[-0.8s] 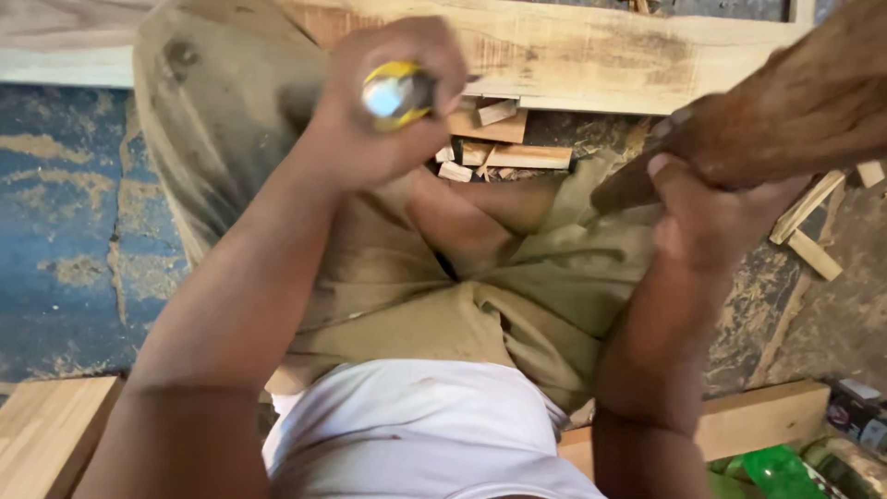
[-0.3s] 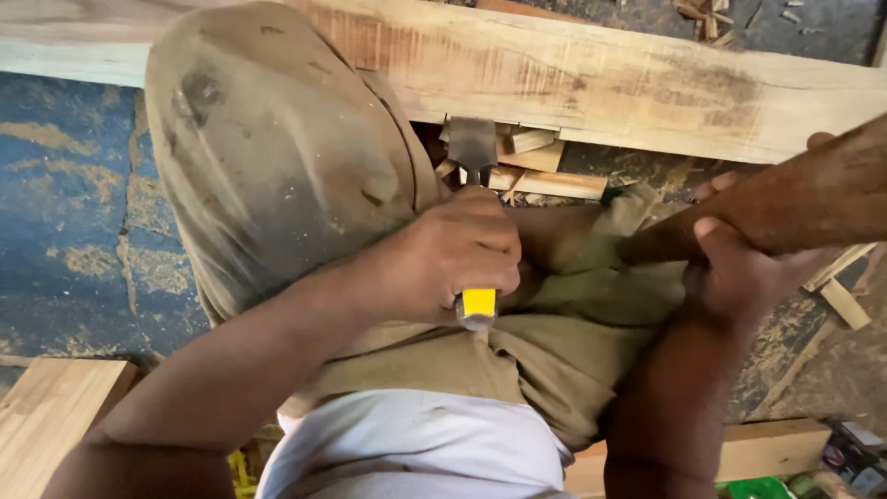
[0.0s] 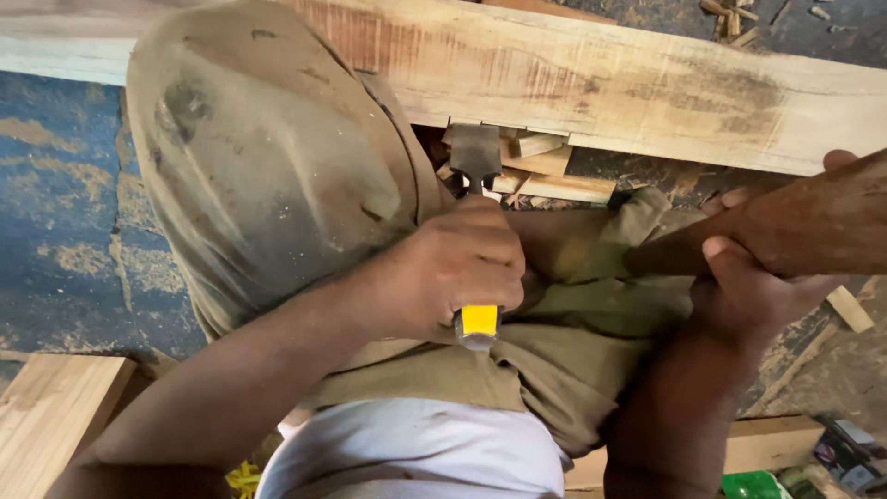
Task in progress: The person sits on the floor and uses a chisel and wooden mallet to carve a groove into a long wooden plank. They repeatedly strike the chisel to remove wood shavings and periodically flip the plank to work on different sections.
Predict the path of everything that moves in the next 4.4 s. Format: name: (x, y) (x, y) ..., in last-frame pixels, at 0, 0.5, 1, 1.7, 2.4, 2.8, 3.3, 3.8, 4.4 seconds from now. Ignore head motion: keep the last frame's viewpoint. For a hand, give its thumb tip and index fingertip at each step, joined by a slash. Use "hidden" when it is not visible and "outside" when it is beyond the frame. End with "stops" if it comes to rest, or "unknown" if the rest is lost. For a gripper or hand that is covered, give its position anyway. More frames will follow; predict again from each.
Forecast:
yellow-handled chisel: (477, 225) (471, 222) (470, 226) (532, 143) (524, 110) (531, 97) (498, 162) (459, 238) (481, 216)
dark wooden mallet: (790, 226) (784, 229) (790, 233) outside outside outside (677, 161) (853, 240) (701, 168)
left hand: (497, 339)/(495, 305) (493, 353)/(489, 303) (494, 356)/(482, 303) (545, 190)/(554, 176) (537, 164)/(540, 150) (540, 151)/(553, 134) (544, 143)/(562, 130) (488, 266)/(482, 256) (502, 337)/(502, 313)
right hand: (717, 239)/(837, 179) (728, 244)/(832, 179) (727, 247)/(833, 181) (712, 235)/(870, 168) (748, 218)/(884, 185) (762, 224)/outside (725, 207)/(802, 151) (709, 297)/(758, 207) (662, 237)/(647, 208)

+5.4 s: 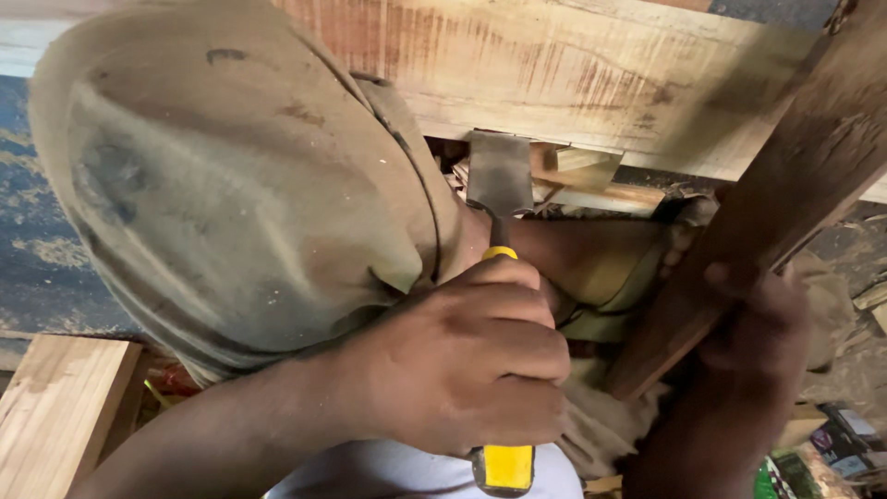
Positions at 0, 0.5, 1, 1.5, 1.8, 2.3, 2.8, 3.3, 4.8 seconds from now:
yellow-handled chisel: (500, 270) (505, 275) (509, 276) (511, 277) (508, 276) (504, 277) (508, 276) (506, 273) (520, 272)
dark wooden mallet: (776, 194) (780, 200) (782, 203) (779, 210) (783, 208) (781, 210) (782, 218) (781, 218) (778, 187)
left hand: (530, 439)/(511, 416) (533, 447)/(514, 425) (535, 445)/(517, 429) (535, 447)/(519, 426) (541, 449)/(516, 422) (534, 452)/(517, 430) (524, 456)/(517, 429) (519, 462)/(512, 434) (556, 422)/(542, 395)
right hand: (722, 278)/(717, 204) (723, 284)/(719, 207) (724, 283)/(724, 206) (724, 288)/(722, 207) (735, 289)/(723, 211) (730, 289)/(725, 210) (730, 295)/(725, 214) (730, 294)/(722, 220) (708, 278)/(702, 214)

